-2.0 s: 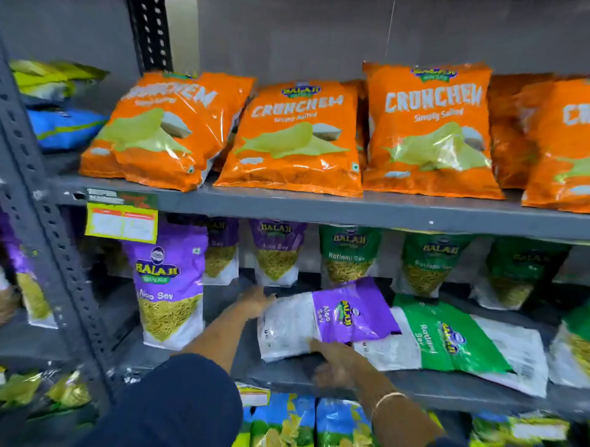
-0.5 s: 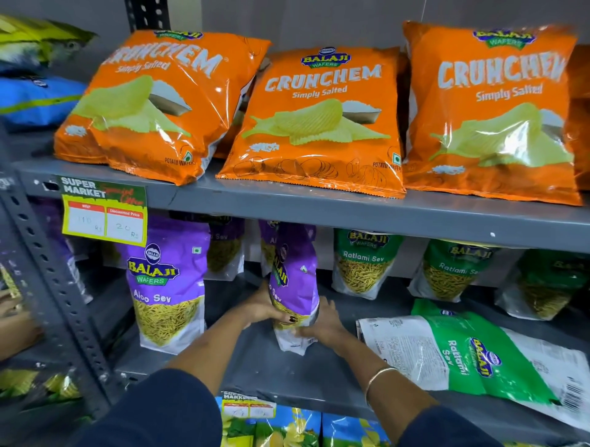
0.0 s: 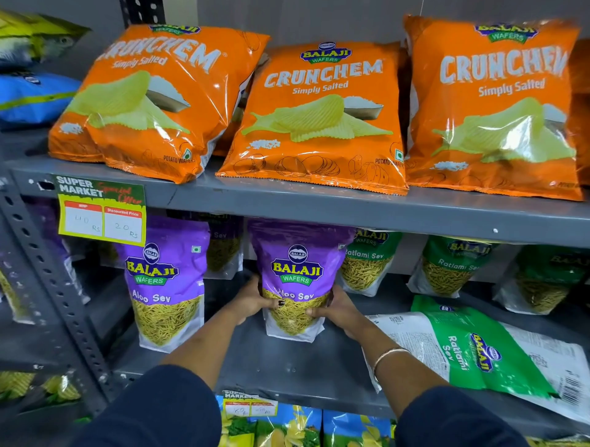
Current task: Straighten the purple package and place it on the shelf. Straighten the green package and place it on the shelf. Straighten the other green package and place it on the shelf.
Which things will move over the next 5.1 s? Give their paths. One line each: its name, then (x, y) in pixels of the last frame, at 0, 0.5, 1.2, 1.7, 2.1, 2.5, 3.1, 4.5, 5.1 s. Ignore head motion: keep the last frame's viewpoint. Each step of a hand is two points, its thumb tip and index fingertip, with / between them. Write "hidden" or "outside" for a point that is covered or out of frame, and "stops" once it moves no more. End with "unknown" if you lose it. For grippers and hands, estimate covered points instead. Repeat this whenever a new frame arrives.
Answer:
green Balaji Ratlami Sev pouch: (456, 350) (456, 350) (429, 326) (405, 314) (396, 317) (399, 324) (397, 317) (407, 310) (407, 310)
green Balaji Ratlami Sev pouch: (551, 371) (551, 371) (551, 371) (551, 371) (551, 371) (551, 371) (551, 371) (559, 369) (539, 311)
left hand: (281, 305)/(272, 282) (321, 341)/(312, 350) (380, 350)/(366, 325) (362, 355)/(352, 318) (353, 350)/(365, 327) (372, 361)/(350, 304) (372, 357)/(352, 312) (489, 344)/(480, 343) (485, 329)/(466, 302)
right hand: (305, 317)/(315, 287) (381, 312)/(392, 333) (412, 354)/(420, 348) (416, 364)/(422, 334) (415, 369)/(425, 339) (404, 379)/(410, 331) (416, 364)/(420, 327) (525, 360)/(517, 354) (513, 336)/(512, 319)

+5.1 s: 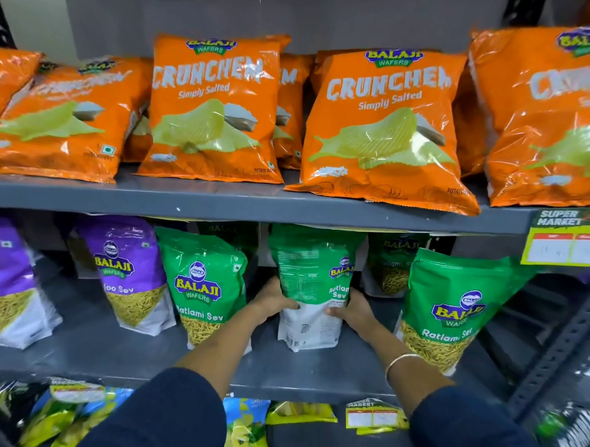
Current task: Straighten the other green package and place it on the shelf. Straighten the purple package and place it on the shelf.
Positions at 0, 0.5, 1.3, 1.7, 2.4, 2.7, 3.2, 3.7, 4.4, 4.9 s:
purple Balaji Aloo Sev pouch: (127, 274) (127, 274) (127, 274) (127, 274) (127, 274) (127, 274) (127, 274) (127, 274) (89, 287) (94, 284)
green Balaji Ratlami Sev pouch: (313, 286) (320, 293) (335, 287) (326, 304) (320, 304) (328, 303) stops
left hand: (293, 307)/(290, 285) (320, 319)/(302, 279) (322, 327)/(307, 293) (315, 342)/(297, 303) (309, 344)/(289, 310) (255, 369)/(243, 377) (202, 337)/(193, 302) (129, 341)/(123, 345) (88, 331)/(97, 297) (92, 327)/(95, 293)
right hand: (324, 313)/(336, 299) (314, 340)/(331, 305) (341, 324)/(350, 300) (328, 338)/(341, 311) (325, 350)/(344, 343) (283, 388)/(296, 397) (215, 347)/(238, 316) (156, 363)/(178, 376) (65, 318)/(109, 289) (98, 305)/(120, 280)

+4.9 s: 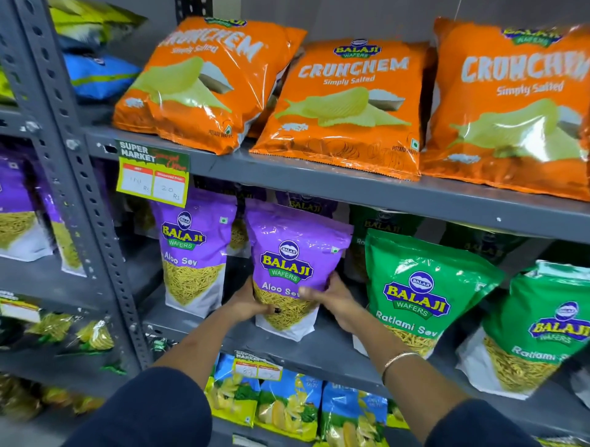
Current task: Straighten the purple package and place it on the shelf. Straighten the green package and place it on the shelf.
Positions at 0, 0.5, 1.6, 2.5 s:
green Balaji Ratlami Sev pouch: (417, 298) (417, 298) (399, 302) (389, 301)
left hand: (283, 312)/(264, 276) (266, 336)/(246, 326) (380, 346)/(354, 304) (512, 368)/(467, 331)
right hand: (300, 293)/(309, 269) (312, 343)/(323, 339) (433, 285)/(431, 275) (541, 379)/(537, 354)

